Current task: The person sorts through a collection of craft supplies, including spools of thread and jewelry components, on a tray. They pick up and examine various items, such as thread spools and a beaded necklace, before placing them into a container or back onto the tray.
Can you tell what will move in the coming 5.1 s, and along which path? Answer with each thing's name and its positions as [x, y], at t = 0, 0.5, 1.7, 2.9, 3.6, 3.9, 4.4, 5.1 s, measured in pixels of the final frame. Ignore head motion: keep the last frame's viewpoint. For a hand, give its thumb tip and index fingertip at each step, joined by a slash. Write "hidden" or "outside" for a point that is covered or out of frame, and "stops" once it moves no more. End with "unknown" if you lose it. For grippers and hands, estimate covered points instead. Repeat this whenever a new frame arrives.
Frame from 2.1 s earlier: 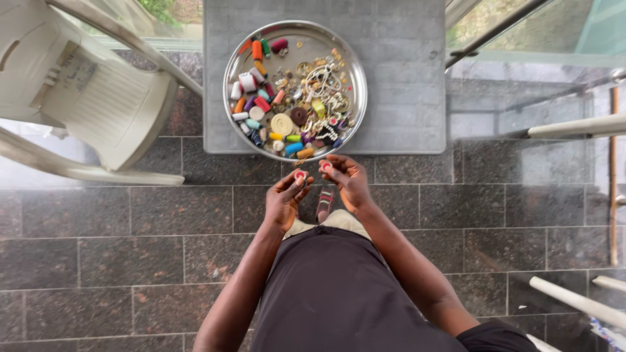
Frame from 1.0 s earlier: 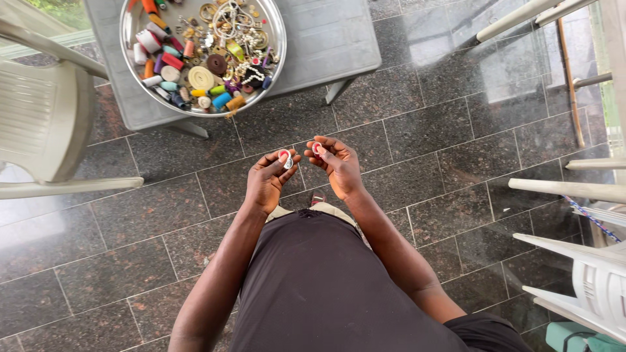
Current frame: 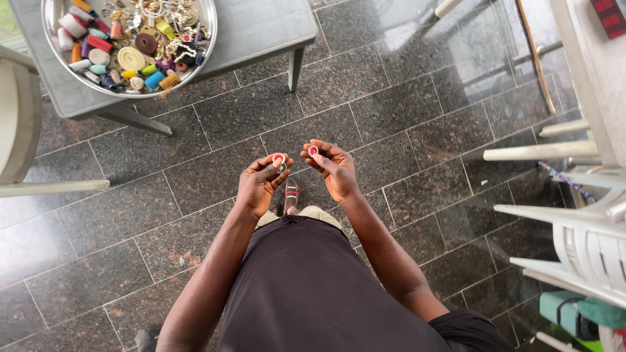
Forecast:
red-and-white and grey buttons: [280, 161] [264, 178] [358, 215] [434, 208] [457, 186] [485, 177] [522, 181] [524, 145]
pink and maroon buttons: [313, 151] [300, 176] [390, 231] [453, 226] [481, 206] [510, 193] [537, 195] [536, 162]
left hand: [276, 162]/[278, 157] [259, 178]/[261, 173] [355, 211]/[359, 208] [435, 203]/[438, 203] [459, 186]/[459, 181] [487, 171]/[487, 171] [523, 176]/[523, 175] [528, 141]/[526, 139]
right hand: [317, 155]/[312, 142] [303, 182]/[301, 168] [400, 232]/[390, 232] [463, 232]/[458, 221] [482, 212]/[484, 204] [515, 198]/[512, 192] [539, 199]/[538, 190] [536, 169]/[541, 157]

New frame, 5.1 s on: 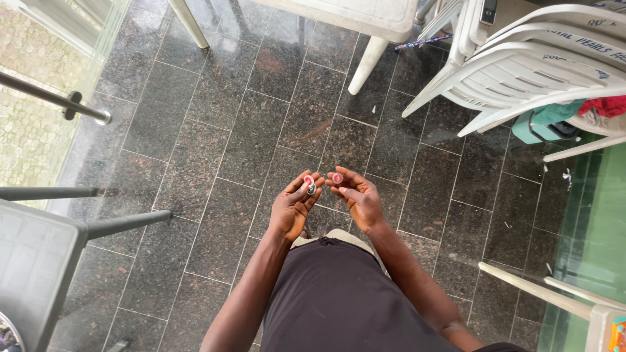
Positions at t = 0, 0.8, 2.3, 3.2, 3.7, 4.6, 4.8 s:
red-and-white and grey buttons: [309, 184] [307, 152] [301, 95] [287, 31] [286, 4] outside outside
pink and maroon buttons: [337, 179] [334, 146] [331, 72] [314, 31] outside outside outside
left hand: [304, 185]/[309, 171] [306, 155]/[305, 141] [293, 92]/[297, 86] [273, 27]/[282, 23] [283, 6]/outside outside outside
right hand: [342, 187]/[337, 169] [340, 154]/[334, 137] [337, 76]/[330, 64] [319, 35]/[313, 22] outside outside outside

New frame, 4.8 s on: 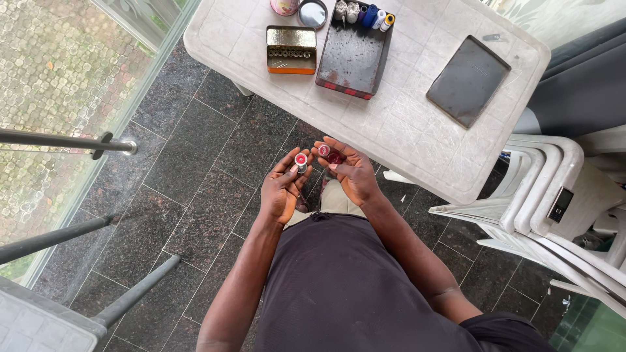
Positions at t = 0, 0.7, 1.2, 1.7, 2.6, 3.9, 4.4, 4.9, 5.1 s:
red-and-white and grey buttons: [300, 162] [309, 119] [299, 88] [282, 55] [264, 23] hidden hidden hidden hidden
pink and maroon buttons: [327, 152] [341, 112] [346, 77] [326, 43] [280, 15] hidden hidden hidden hidden
left hand: [295, 166]/[298, 149] [304, 122]/[306, 107] [297, 89]/[297, 78] [274, 53]/[279, 46] [254, 19]/[263, 14] [241, 22]/[246, 17] [262, 64]/[268, 61] [259, 50]/[274, 49] [261, 55]/[277, 51]
right hand: [332, 164]/[326, 140] [348, 126]/[341, 96] [356, 86]/[345, 63] [332, 49]/[325, 30] [284, 13]/[291, 6] [299, 22]/[299, 15] [284, 87]/[282, 83] [314, 52]/[312, 40] [325, 57]/[318, 45]

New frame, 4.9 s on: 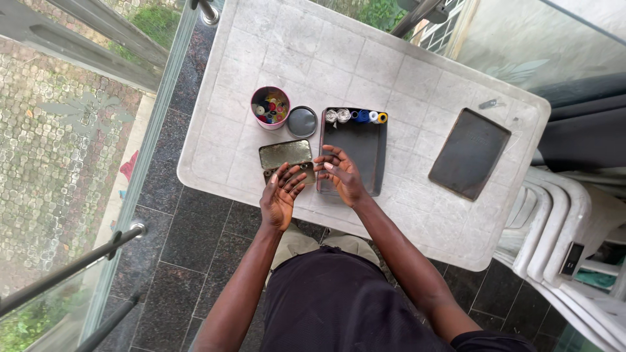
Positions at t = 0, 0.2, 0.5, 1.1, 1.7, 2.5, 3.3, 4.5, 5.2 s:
left hand: [273, 177]/[287, 164] [276, 190]/[291, 173] [285, 235]/[301, 209] [315, 323]/[327, 287] outside/[306, 321] outside/[334, 339] outside outside outside
right hand: [329, 165]/[325, 148] [342, 180]/[332, 161] [365, 223]/[345, 206] [381, 284]/[358, 265] [364, 320]/[347, 300] [425, 331]/[408, 309] outside outside outside

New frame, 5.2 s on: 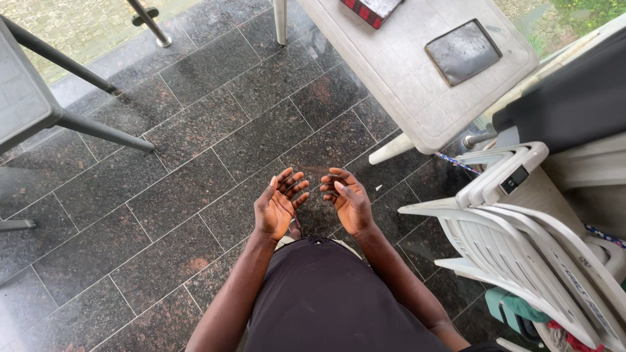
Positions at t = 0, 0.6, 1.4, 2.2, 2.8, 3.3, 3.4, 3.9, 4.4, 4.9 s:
left hand: [272, 179]/[290, 170] [281, 245]/[299, 229] [167, 312]/[190, 287] [121, 319]/[143, 299] [131, 282]/[153, 265] [102, 276]/[126, 259] [91, 277]/[116, 258] [28, 291]/[55, 271] outside/[14, 281] outside
right hand: [339, 184]/[333, 171] [354, 238]/[346, 224] [253, 281]/[247, 265] [201, 287]/[195, 273] [243, 264]/[238, 239] [170, 239]/[167, 222] [155, 244]/[153, 227] [97, 250]/[97, 234] [52, 283]/[55, 261] [33, 274]/[31, 258]

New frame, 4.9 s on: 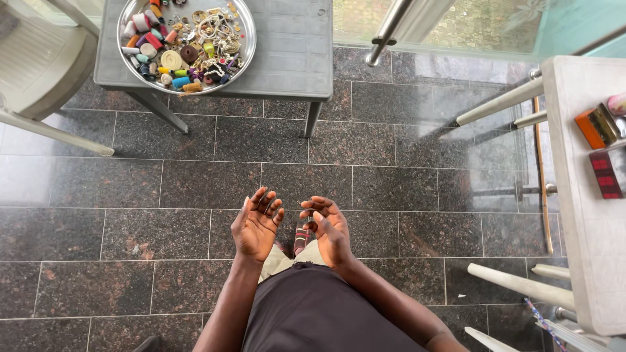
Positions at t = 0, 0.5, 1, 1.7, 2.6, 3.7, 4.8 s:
short white pearl bead strand: [215, 69] [215, 69] [215, 69] [215, 69] [215, 69] [231, 85] [205, 22]
left hand: [245, 200]/[262, 190] [205, 182]/[225, 170] [160, 166]/[182, 158] [152, 126]/[174, 120] [134, 76]/[153, 73] [142, 73]/[157, 74] [198, 44]/[195, 25]
right hand: [318, 215]/[315, 198] [280, 203]/[276, 190] [254, 163]/[252, 154] [225, 122]/[223, 114] [184, 96]/[183, 89] [233, 93]/[242, 87] [200, 39]/[201, 37]

